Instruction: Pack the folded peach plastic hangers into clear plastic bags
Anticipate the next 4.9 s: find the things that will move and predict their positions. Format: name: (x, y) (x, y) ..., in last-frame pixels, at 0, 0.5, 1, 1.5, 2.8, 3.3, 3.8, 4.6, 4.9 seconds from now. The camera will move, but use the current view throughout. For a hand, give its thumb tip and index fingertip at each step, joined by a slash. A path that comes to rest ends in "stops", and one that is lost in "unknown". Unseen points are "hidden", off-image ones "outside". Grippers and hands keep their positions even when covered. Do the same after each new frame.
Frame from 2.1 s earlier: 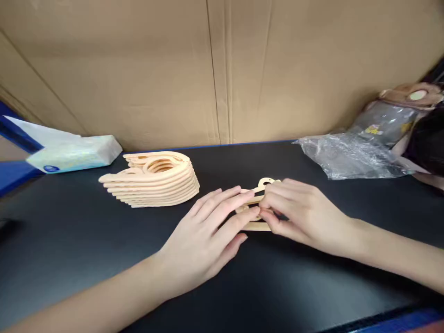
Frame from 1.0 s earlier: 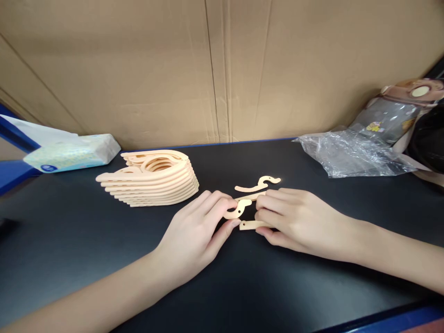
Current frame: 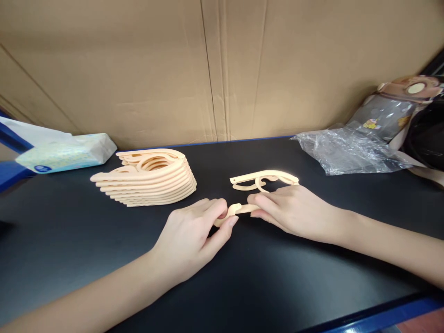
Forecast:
peach folding hanger body: (273, 188) (273, 188) (272, 187) (271, 188) (269, 194) (269, 195) (269, 195) (266, 201) (265, 206)
small peach hanger hook piece: (228, 214) (227, 209) (228, 209) (226, 219) (231, 229) (231, 229) (233, 230) (169, 230) (167, 230)
left hand: (231, 217)/(217, 230) (227, 213)/(223, 223) (228, 211)/(226, 224) (243, 228)/(221, 229) (237, 229)/(220, 235) (236, 227)/(219, 235) (236, 228)/(219, 235) (244, 239)/(224, 242) (241, 235)/(222, 240)
right hand: (252, 213)/(258, 210) (253, 213)/(250, 206) (252, 215)/(247, 208) (252, 219)/(242, 206) (253, 228)/(245, 224) (252, 228)/(245, 227) (252, 228)/(247, 227) (248, 238)/(249, 231) (254, 232)/(252, 212)

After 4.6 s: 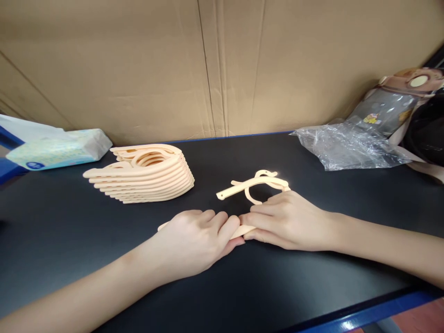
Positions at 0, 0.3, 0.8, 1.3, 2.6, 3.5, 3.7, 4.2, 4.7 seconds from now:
peach folding hanger body: (264, 197) (263, 202) (263, 198) (264, 203) (256, 202) (244, 209) (235, 214) (222, 220) (220, 223)
small peach hanger hook piece: (165, 227) (162, 227) (161, 227) (219, 225) (232, 205) (230, 193) stops
small peach hanger hook piece: (256, 177) (256, 177) (256, 177) (256, 177) (256, 177) (256, 177) (256, 177) (256, 177) (265, 185)
left hand: (242, 235)/(222, 238) (239, 231)/(219, 236) (233, 231)/(218, 238) (237, 227)/(237, 212) (225, 215)/(236, 204) (223, 205)/(225, 204) (226, 209)/(224, 197) (220, 201)/(225, 194) (216, 197)/(228, 199)
right hand: (246, 234)/(247, 227) (251, 228)/(250, 208) (260, 180)/(254, 185) (267, 180)/(255, 183) (261, 190)/(256, 192) (250, 216)/(247, 203) (249, 233)/(238, 214) (249, 246)/(252, 228) (261, 177)/(271, 178)

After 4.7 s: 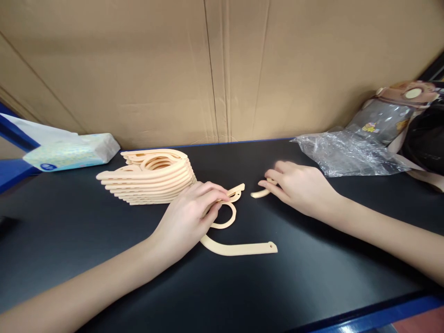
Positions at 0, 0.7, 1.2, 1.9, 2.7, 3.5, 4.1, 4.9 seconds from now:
peach folding hanger body: (223, 225) (231, 218) (230, 213) (229, 209) (231, 210) (231, 213) (232, 214) (221, 217)
small peach hanger hook piece: (266, 190) (266, 190) (262, 185) (260, 201) (263, 208) (264, 212) (269, 213) (270, 227)
left hand: (220, 200)/(231, 202) (232, 230)/(236, 235) (228, 225)/(228, 233) (225, 222)/(228, 227) (227, 222)/(243, 220) (228, 223)/(242, 221) (231, 225)/(238, 230) (223, 215)/(235, 202)
right hand: (263, 181)/(273, 183) (256, 196)/(259, 184) (262, 187)/(263, 192) (258, 206)/(259, 214) (254, 214)/(265, 217) (255, 217)/(265, 210) (256, 216)/(267, 218) (269, 234)/(268, 237)

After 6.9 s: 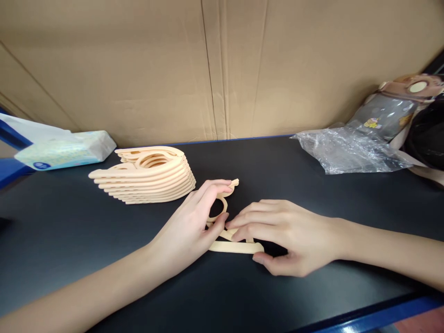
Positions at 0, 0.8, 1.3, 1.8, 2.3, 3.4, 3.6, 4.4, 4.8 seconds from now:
peach folding hanger body: (221, 222) (222, 213) (226, 213) (235, 214) (245, 207) (243, 203) (243, 203) (245, 202) (135, 148)
small peach hanger hook piece: (229, 191) (230, 191) (230, 191) (230, 193) (225, 209) (225, 215) (227, 217) (229, 214) (106, 162)
small peach hanger hook piece: (237, 235) (235, 216) (241, 201) (247, 195) (230, 194) (227, 193) (227, 194) (164, 165) (114, 142)
left hand: (226, 210)/(236, 195) (228, 211)/(233, 200) (219, 203)/(234, 197) (214, 203)/(233, 190) (234, 222)/(234, 188) (233, 222)/(236, 185) (234, 224)/(237, 185) (229, 218)/(247, 178) (128, 161)/(135, 103)
right hand: (257, 253)/(237, 247) (257, 222)/(240, 224) (260, 202)/(244, 206) (251, 205)/(254, 203) (249, 237)/(236, 193) (253, 193)/(256, 201) (253, 193)/(252, 200) (270, 163)/(262, 195) (258, 175)/(256, 196)

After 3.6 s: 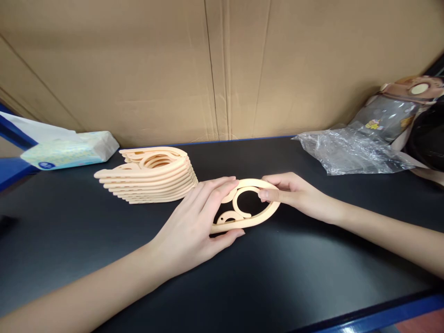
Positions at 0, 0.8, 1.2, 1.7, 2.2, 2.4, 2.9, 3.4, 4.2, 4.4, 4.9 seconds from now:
peach folding hanger body: (246, 203) (249, 202) (145, 149) (141, 154) (143, 155) stops
small peach hanger hook piece: (230, 216) (233, 214) (116, 162) (116, 162) (120, 163) stops
small peach hanger hook piece: (230, 194) (169, 165) (123, 143) (123, 148) (126, 151) (127, 151) stops
clear plastic bag: (350, 152) (350, 152) (350, 152) (350, 152) (350, 152) (350, 152) (350, 152) (350, 152) (352, 146) (339, 147) (288, 164)
left hand: (237, 224)/(240, 185) (232, 218)/(251, 178) (135, 160)/(141, 104) (136, 160)/(141, 112) (138, 168)/(142, 116) (140, 168)/(147, 119) (134, 129)/(122, 88) (229, 236)/(242, 208) (229, 236)/(243, 208) (229, 235)/(243, 208) (218, 206)/(232, 177)
right hand: (256, 193)/(254, 201) (272, 163)/(264, 195) (260, 176)/(259, 197) (258, 181)/(258, 200) (257, 182)/(258, 201) (257, 182)/(258, 201) (258, 183)/(258, 201) (261, 179)/(262, 191) (327, 149)/(319, 152) (327, 142)/(321, 144) (295, 199)/(282, 204)

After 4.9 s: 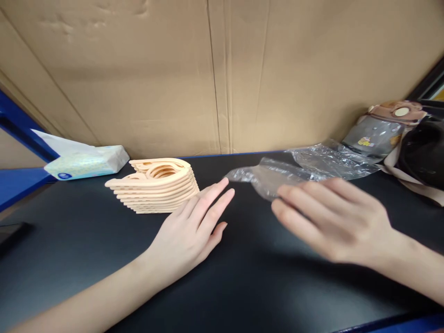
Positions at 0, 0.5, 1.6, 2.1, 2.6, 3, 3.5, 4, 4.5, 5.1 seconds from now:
clear plastic bag: (281, 180) (275, 220) (277, 232) (282, 246) (283, 243) (279, 237) (281, 242) (277, 239) (271, 241) (270, 239)
left hand: (219, 218)/(232, 191) (209, 213)/(219, 201) (205, 205)/(201, 212) (203, 209)/(204, 216) (199, 209)/(211, 209) (223, 230)/(231, 212) (227, 292)/(228, 204) (227, 293)/(224, 195) (223, 300)/(223, 195) (223, 296)/(216, 204)
right hand: (287, 213)/(276, 216) (268, 308)/(252, 291) (277, 293)/(279, 307) outside unknown

